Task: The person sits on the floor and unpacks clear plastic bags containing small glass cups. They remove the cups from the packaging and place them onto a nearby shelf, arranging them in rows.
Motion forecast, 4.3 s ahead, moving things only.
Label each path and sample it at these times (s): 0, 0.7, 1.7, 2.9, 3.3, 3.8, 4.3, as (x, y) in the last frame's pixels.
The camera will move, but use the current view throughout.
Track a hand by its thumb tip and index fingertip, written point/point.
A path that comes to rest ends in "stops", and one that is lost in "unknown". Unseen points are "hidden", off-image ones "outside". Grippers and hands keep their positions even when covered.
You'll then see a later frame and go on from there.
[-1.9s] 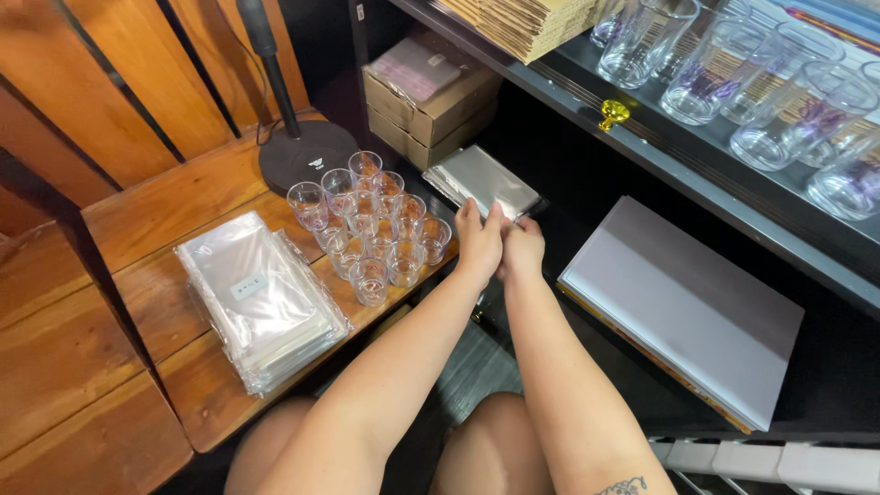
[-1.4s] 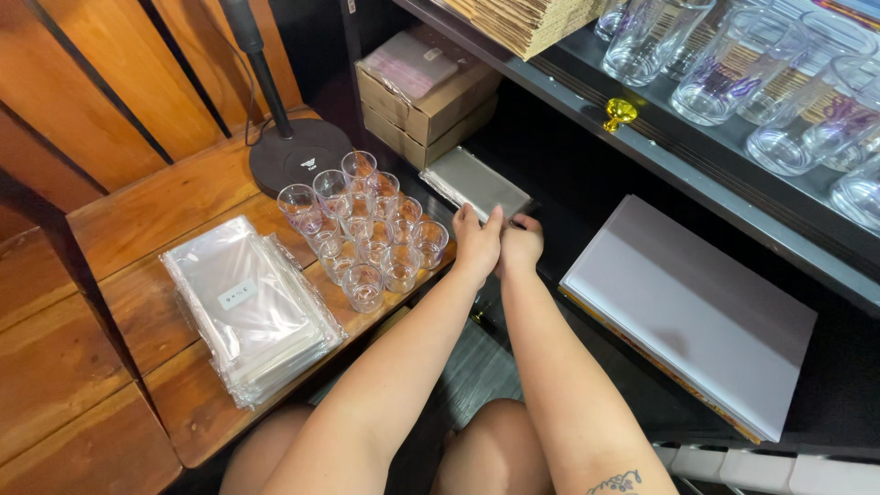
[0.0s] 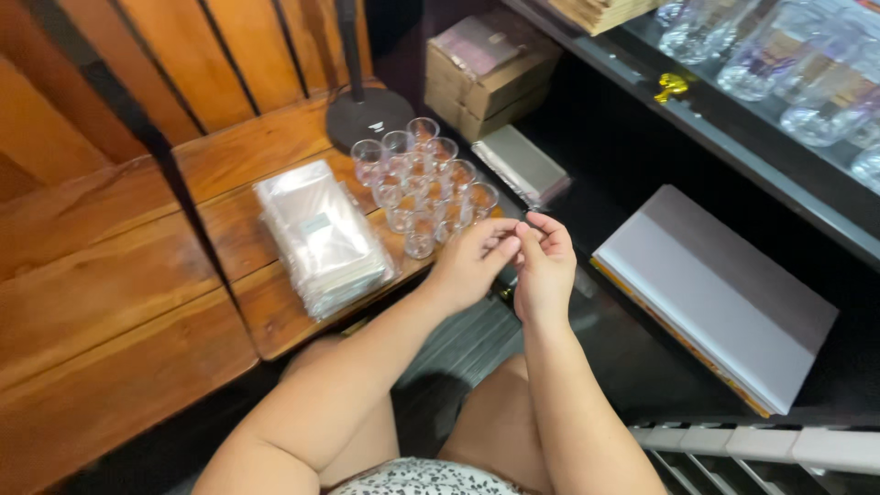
pack of clear plastic bags with white label: (318, 227) (337, 224) (339, 235) (551, 181) (570, 164) (548, 158) (541, 158)
left hand: (516, 240)/(518, 223) (287, 195)/(282, 181) (295, 226)/(284, 211) (523, 201)/(497, 169) (583, 217)/(553, 187) (572, 199)/(537, 174) (565, 199)/(530, 177)
right hand: (523, 226)/(531, 218) (359, 285)/(366, 274) (360, 290)/(371, 284) (587, 241)/(588, 241) (600, 216)/(601, 216) (579, 191)/(582, 192) (568, 190)/(575, 196)

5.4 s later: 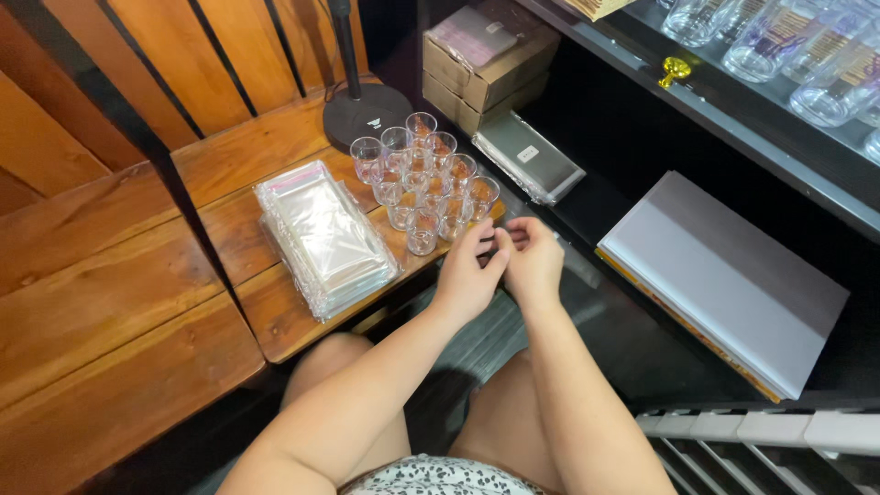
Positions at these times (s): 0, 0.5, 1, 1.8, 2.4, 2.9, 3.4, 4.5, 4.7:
small clear glass cup: (422, 232) (422, 232) (429, 235) (470, 235) outside outside outside outside outside
left hand: (504, 251)/(489, 219) (439, 262)/(400, 226) (452, 258)/(407, 229) (500, 284)/(450, 237) outside outside outside (477, 249)/(450, 224) (456, 254)/(431, 224)
right hand: (496, 234)/(505, 229) (426, 270)/(448, 248) (440, 257)/(441, 241) (456, 259)/(493, 227) outside outside outside (505, 239)/(519, 229) (465, 253)/(491, 232)

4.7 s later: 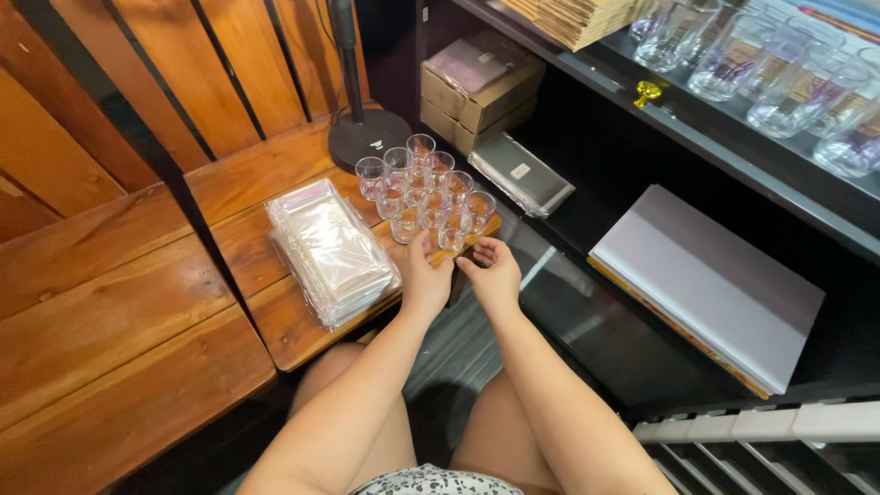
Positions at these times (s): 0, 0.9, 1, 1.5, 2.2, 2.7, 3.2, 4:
small clear glass cup: (452, 230) (452, 233) (452, 234) (491, 255) outside outside outside outside
left hand: (449, 261)/(424, 234) (443, 259)/(434, 223) (446, 261)/(435, 224) (472, 293)/(466, 249) (840, 328)/outside outside outside outside
right hand: (457, 260)/(481, 240) (438, 249)/(469, 232) (439, 248)/(468, 233) (474, 278)/(506, 250) (870, 292)/outside outside outside outside

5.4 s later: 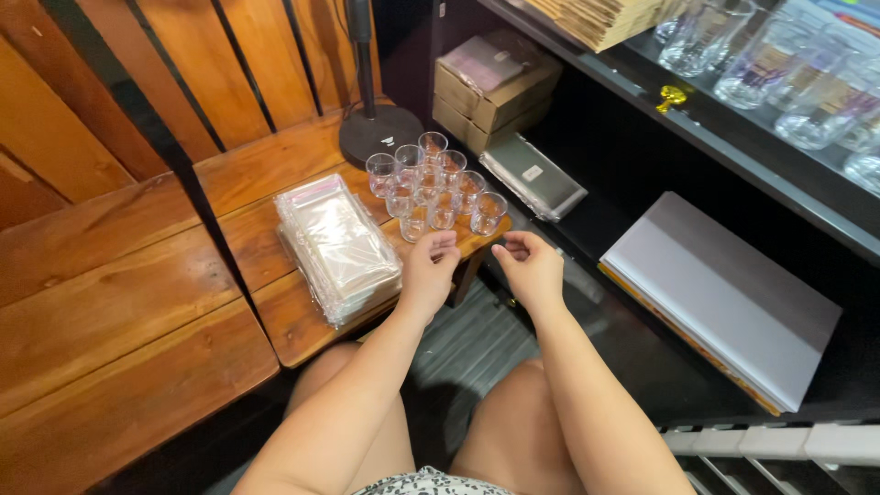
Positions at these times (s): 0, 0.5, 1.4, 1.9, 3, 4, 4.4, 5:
small clear glass cup: (487, 213) (485, 216) (529, 236) (819, 276) outside outside stops
left hand: (457, 251)/(452, 234) (483, 243)/(465, 208) (520, 269)/(511, 223) (785, 331)/(806, 262) outside (697, 305)/(718, 274) (520, 281)/(526, 257) (443, 238)/(394, 216)
right hand: (496, 250)/(506, 237) (475, 238)/(507, 204) (518, 256)/(550, 229) (792, 300)/(874, 281) outside (721, 282)/(723, 271) (526, 267)/(522, 260) (430, 247)/(445, 223)

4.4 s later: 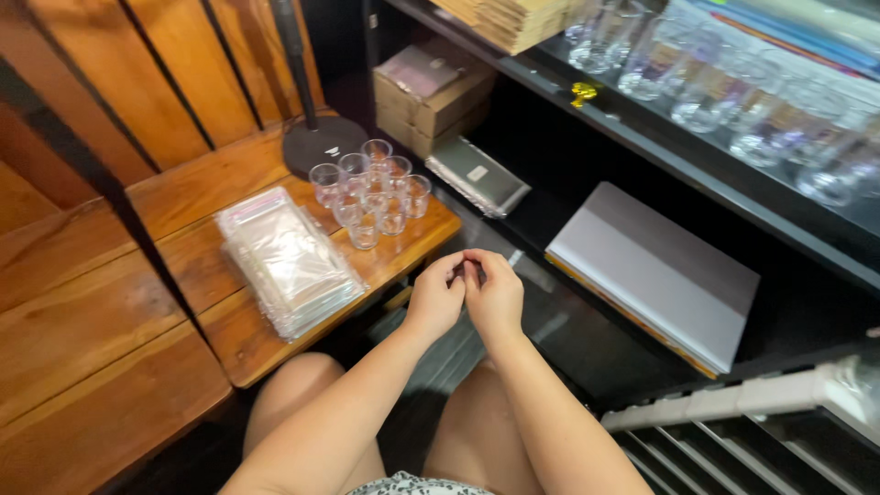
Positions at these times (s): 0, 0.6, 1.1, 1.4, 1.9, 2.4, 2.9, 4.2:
small clear glass cup: (362, 228) (362, 228) (371, 227) (374, 232) (412, 240) (662, 247) outside outside
left hand: (463, 277)/(469, 253) (389, 242)/(339, 224) (393, 238)/(343, 220) (406, 252)/(349, 228) (441, 272)/(388, 236) (661, 294)/(645, 239) outside outside
right hand: (469, 262)/(464, 256) (378, 252)/(391, 227) (385, 248)/(382, 224) (393, 247)/(385, 229) (406, 265)/(422, 234) (633, 269)/(692, 246) outside outside

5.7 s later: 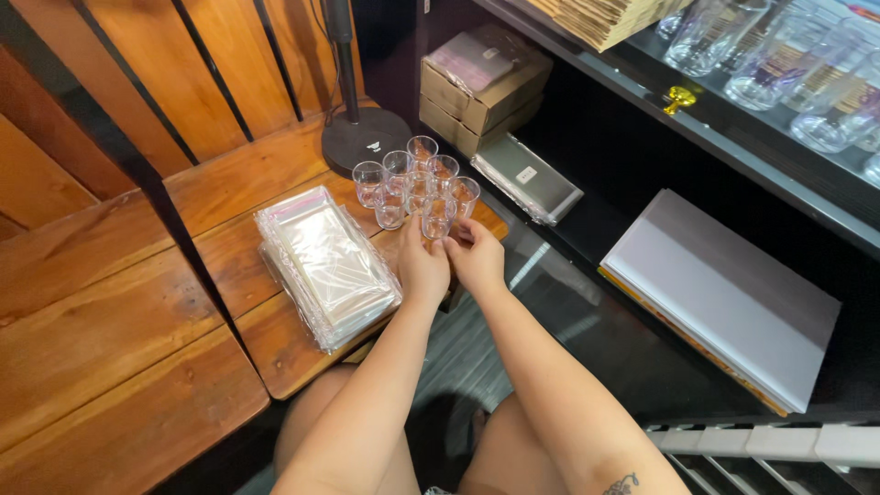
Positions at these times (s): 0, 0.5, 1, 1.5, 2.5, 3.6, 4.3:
small clear glass cup: (437, 217) (441, 226) (575, 234) outside outside outside hidden
left hand: (436, 242)/(412, 213) (446, 239)/(426, 217) (581, 255)/(559, 222) outside outside (526, 295)/(531, 285) (463, 236)/(445, 204)
right hand: (444, 241)/(460, 221) (448, 245)/(461, 222) (575, 264)/(601, 240) outside outside (595, 301)/(601, 296) (477, 228)/(494, 203)

